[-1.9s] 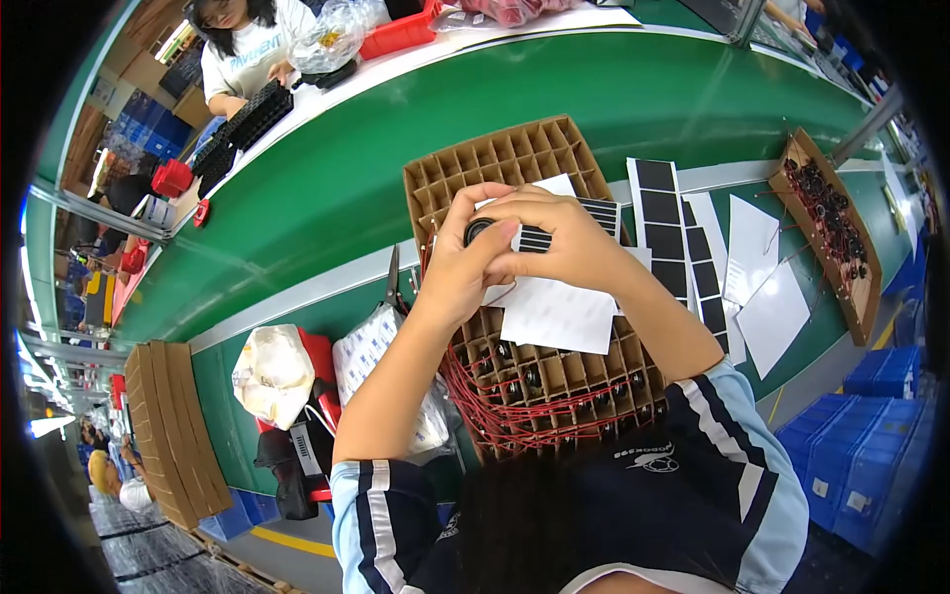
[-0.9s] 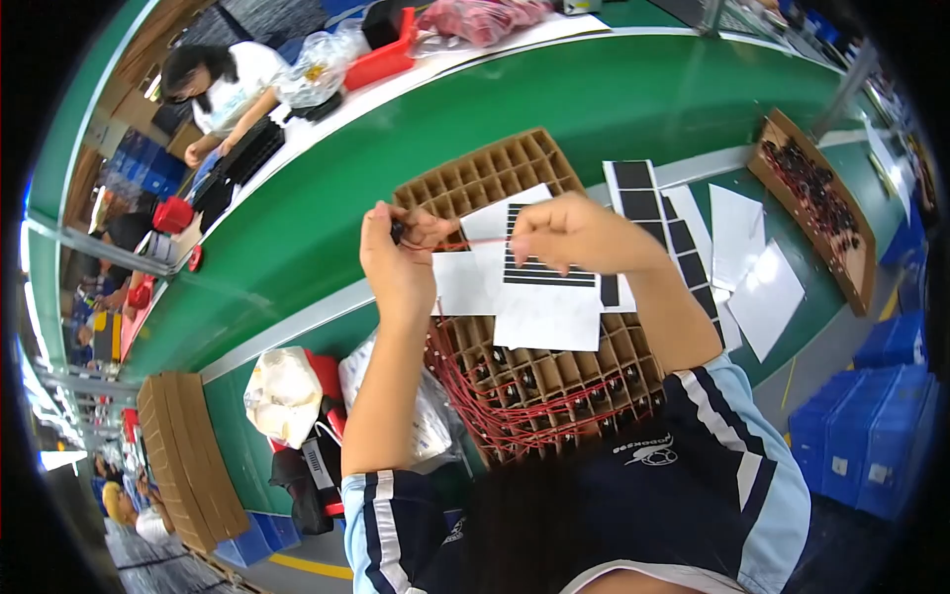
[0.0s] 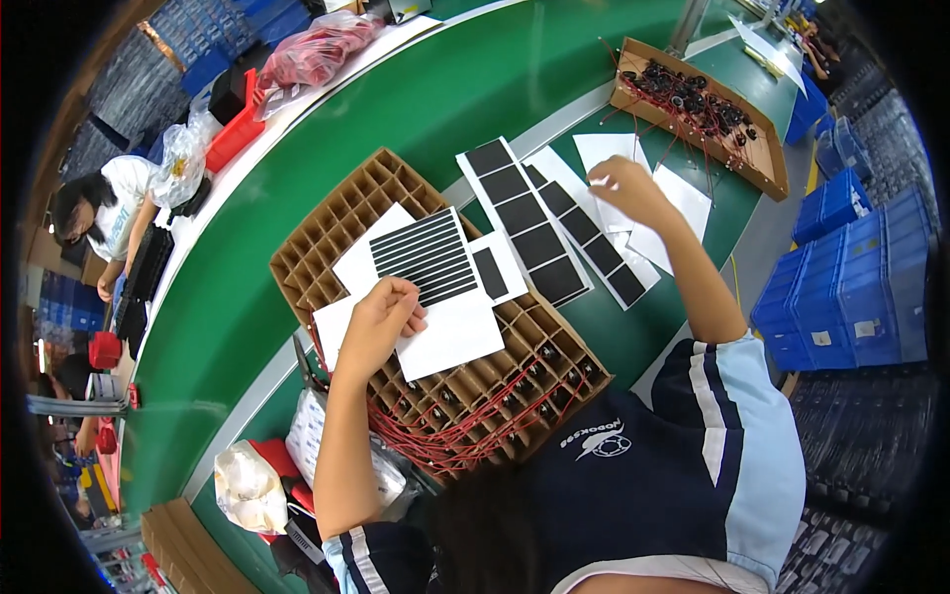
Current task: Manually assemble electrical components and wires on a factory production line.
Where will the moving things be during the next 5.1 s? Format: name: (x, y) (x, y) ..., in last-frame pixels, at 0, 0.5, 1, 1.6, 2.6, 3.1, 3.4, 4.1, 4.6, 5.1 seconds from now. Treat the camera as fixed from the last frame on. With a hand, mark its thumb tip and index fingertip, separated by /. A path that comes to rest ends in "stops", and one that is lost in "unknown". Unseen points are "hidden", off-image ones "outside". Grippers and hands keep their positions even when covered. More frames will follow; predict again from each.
round black speaker with red wire: hidden hidden hidden hidden (451, 308) (414, 269) (354, 246) (335, 271) (335, 274) (311, 267)
black square adhesive pad: hidden hidden hidden hidden hidden hidden (355, 242) (337, 268) (338, 272) (314, 265)
left hand: (413, 295)/(418, 295) (408, 291)/(415, 293) (477, 375)/(461, 372) (453, 410)/(451, 408) (454, 324)/(450, 288) (424, 273)/(409, 270) (336, 234)/(352, 250) (296, 249)/(333, 262) (302, 254)/(336, 274) (279, 246)/(301, 263)
right hand: (599, 186)/(598, 176) (559, 192)/(561, 177) (562, 187)/(563, 175) (566, 188)/(569, 174) (552, 168)/(559, 156) (376, 216)/(377, 210) (367, 232)/(371, 225) (360, 263)/(360, 259) (356, 264)/(353, 260) (355, 301)/(354, 261)

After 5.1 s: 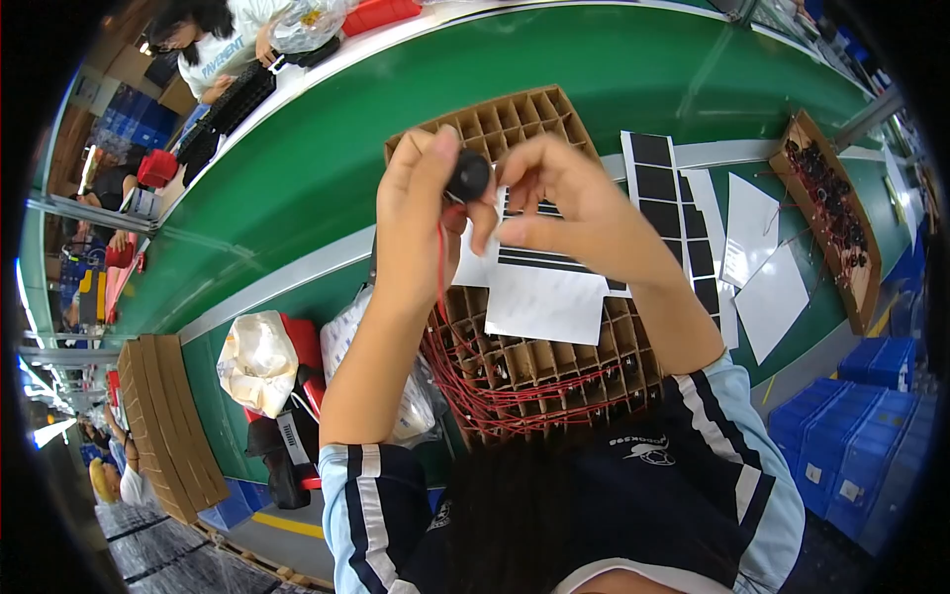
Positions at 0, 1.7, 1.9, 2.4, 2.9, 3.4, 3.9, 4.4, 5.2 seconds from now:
round black speaker with red wire: (466, 175) (519, 183) (517, 181) (523, 180) (523, 183) (523, 184) (495, 163) (481, 166) (514, 222)
white sheet of thin black strips: (548, 269) (553, 268) (549, 269) (552, 271) (560, 246) (553, 248) (552, 265) stops
thin black foam strip: hidden hidden hidden hidden (563, 244) (647, 239) (602, 223) (605, 180) (544, 221)
left hand: (442, 135)/(452, 165) (508, 157)/(509, 171) (505, 159)/(508, 172) (510, 156)/(512, 169) (516, 159)/(519, 170) (519, 156)/(529, 175) (482, 123)/(504, 140) (479, 187)/(483, 139) (526, 258)/(505, 187)
right hand: (503, 237)/(514, 191) (518, 257)/(527, 251) (515, 263)/(526, 253) (525, 249)/(519, 239) (634, 237)/(624, 237) (718, 202)/(715, 208) (674, 219)/(657, 177) (640, 167)/(643, 126) (566, 218)/(560, 210)

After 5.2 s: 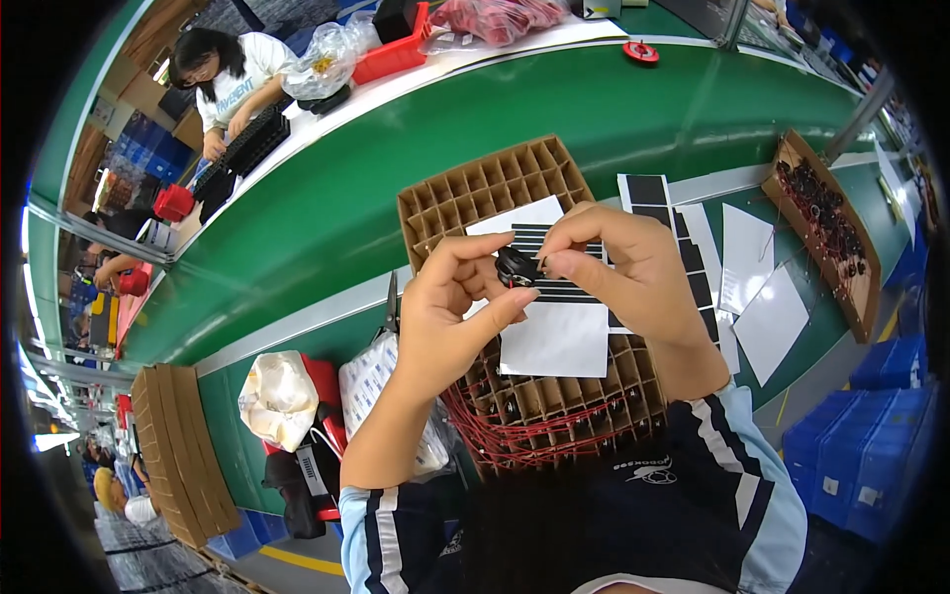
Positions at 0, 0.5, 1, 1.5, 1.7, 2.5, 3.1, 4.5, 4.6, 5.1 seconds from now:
round black speaker with red wire: (515, 267) (510, 266) (509, 271) (501, 268) (506, 269) (494, 265) (494, 273) (492, 248) (481, 249) (491, 258)
thin black foam strip: (539, 266) (529, 271) (525, 281) (522, 272) (524, 272) (509, 264) (515, 269) (525, 263) (519, 259) (502, 258)
left hand: (526, 298)/(506, 237) (527, 295)/(497, 238) (523, 295)/(495, 242) (481, 267)/(485, 240) (477, 261)/(494, 243) (466, 239)/(469, 258) (450, 240)/(485, 259) (487, 248)/(484, 233) (478, 247)/(476, 233) (462, 242)/(480, 249)
right hand: (557, 262)/(552, 256) (545, 277)/(544, 265) (540, 278)/(550, 258) (533, 281)/(548, 282) (534, 281)/(549, 283) (524, 275)/(540, 283) (524, 272)/(531, 256) (510, 274)/(512, 252) (509, 270)/(512, 242) (515, 263)/(525, 259)

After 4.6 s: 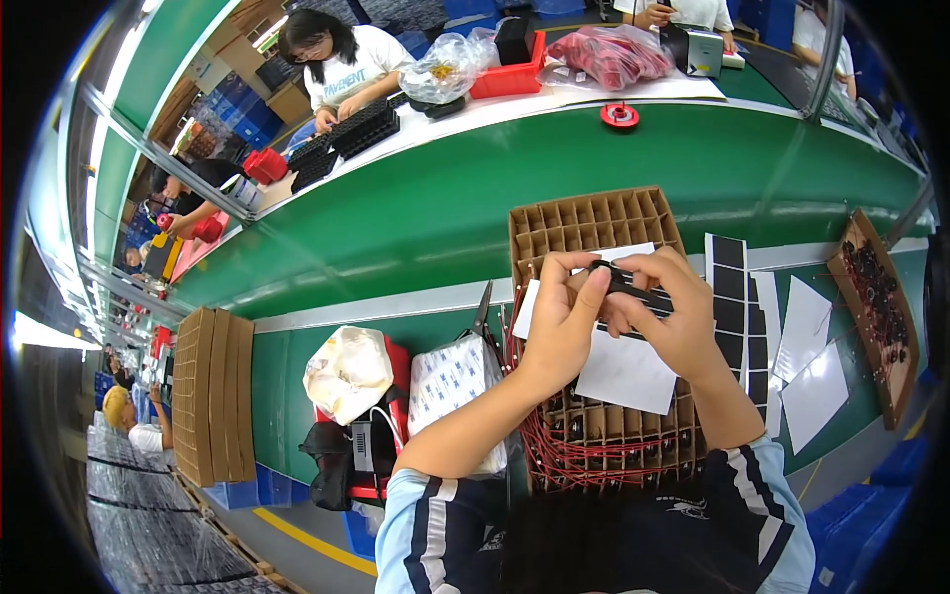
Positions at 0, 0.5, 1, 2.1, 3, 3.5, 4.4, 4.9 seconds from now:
round black speaker with red wire: (601, 275) (607, 284) (606, 280) (613, 298) (604, 297) (603, 301) (588, 311) (603, 312)
thin black foam strip: (631, 290) (616, 286) (611, 282) (615, 299) hidden hidden hidden hidden
left hand: (600, 272)/(596, 260) (586, 264)/(597, 274) (590, 263)/(592, 272) (600, 279)/(609, 285) (581, 276)/(620, 276) (580, 270)/(593, 247) (574, 267)/(590, 243) (589, 286)/(602, 256)
right hand: (621, 298)/(630, 274) (626, 292)/(635, 291) (624, 293)/(637, 295) (627, 309)/(641, 310) (612, 324)/(643, 313) (596, 331)/(600, 273) (585, 346)/(592, 278) (593, 340)/(599, 277)

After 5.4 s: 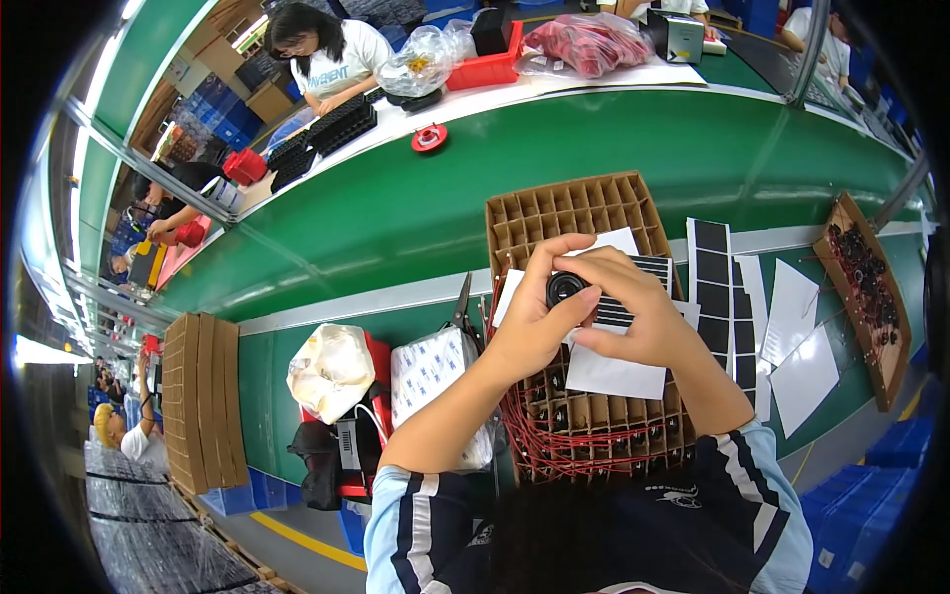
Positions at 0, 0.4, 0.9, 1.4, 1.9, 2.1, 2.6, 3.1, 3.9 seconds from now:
round black speaker with red wire: (566, 291) (576, 295) (594, 310) (523, 295) (534, 252) (706, 352) (867, 322) hidden hidden
white sheet of thin black strips: (620, 330) (620, 330) (620, 330) (620, 330) (620, 330) (620, 330) (620, 330) (645, 319) (652, 322)
left hand: (593, 297)/(587, 246) (606, 303)/(594, 251) (609, 304)/(606, 255) (550, 299)/(555, 272) (508, 224)/(533, 230) (591, 291)/(596, 270) (601, 295)/(603, 287) (601, 303)/(614, 289) (616, 315)/(623, 296)
right hand: (581, 324)/(566, 267) (594, 280)/(572, 279) (599, 277)/(588, 291) (595, 294)/(565, 328) (688, 357)/(674, 378) (806, 338)/(791, 350) (857, 321)/(869, 319) (620, 347)/(629, 329) (641, 338)/(630, 331)

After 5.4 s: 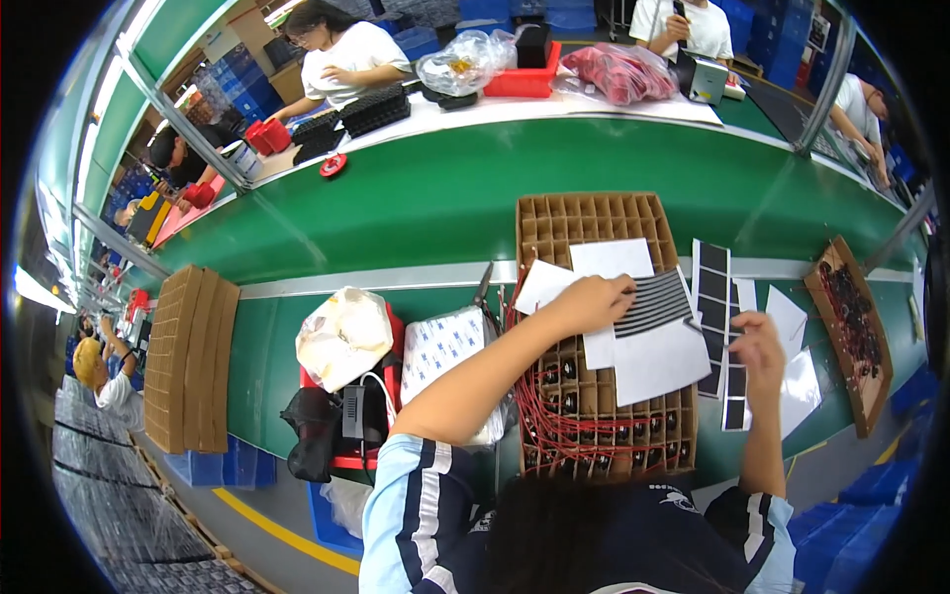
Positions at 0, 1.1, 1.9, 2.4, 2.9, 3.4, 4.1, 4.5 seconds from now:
round black speaker with red wire: hidden hidden (643, 245) (666, 265) (669, 262) (665, 257) (675, 249) (662, 245)
thin black foam strip: (712, 330) (680, 308) (689, 259) (688, 269) (683, 267) (678, 265) (694, 264) (693, 269)
left hand: (629, 302)/(627, 289) (561, 367)/(568, 344) (648, 259)/(650, 225) (670, 274)/(664, 247) (671, 272)/(661, 252) (669, 270)/(655, 247) (654, 236)/(627, 175) (663, 240)/(650, 224)
right hand: (742, 342)/(735, 349) (689, 300)/(685, 293) (701, 267)/(693, 253) (705, 271)/(695, 265) (698, 268)/(692, 265) (689, 269)/(687, 264) (677, 273)/(691, 246) (673, 278)/(688, 245)

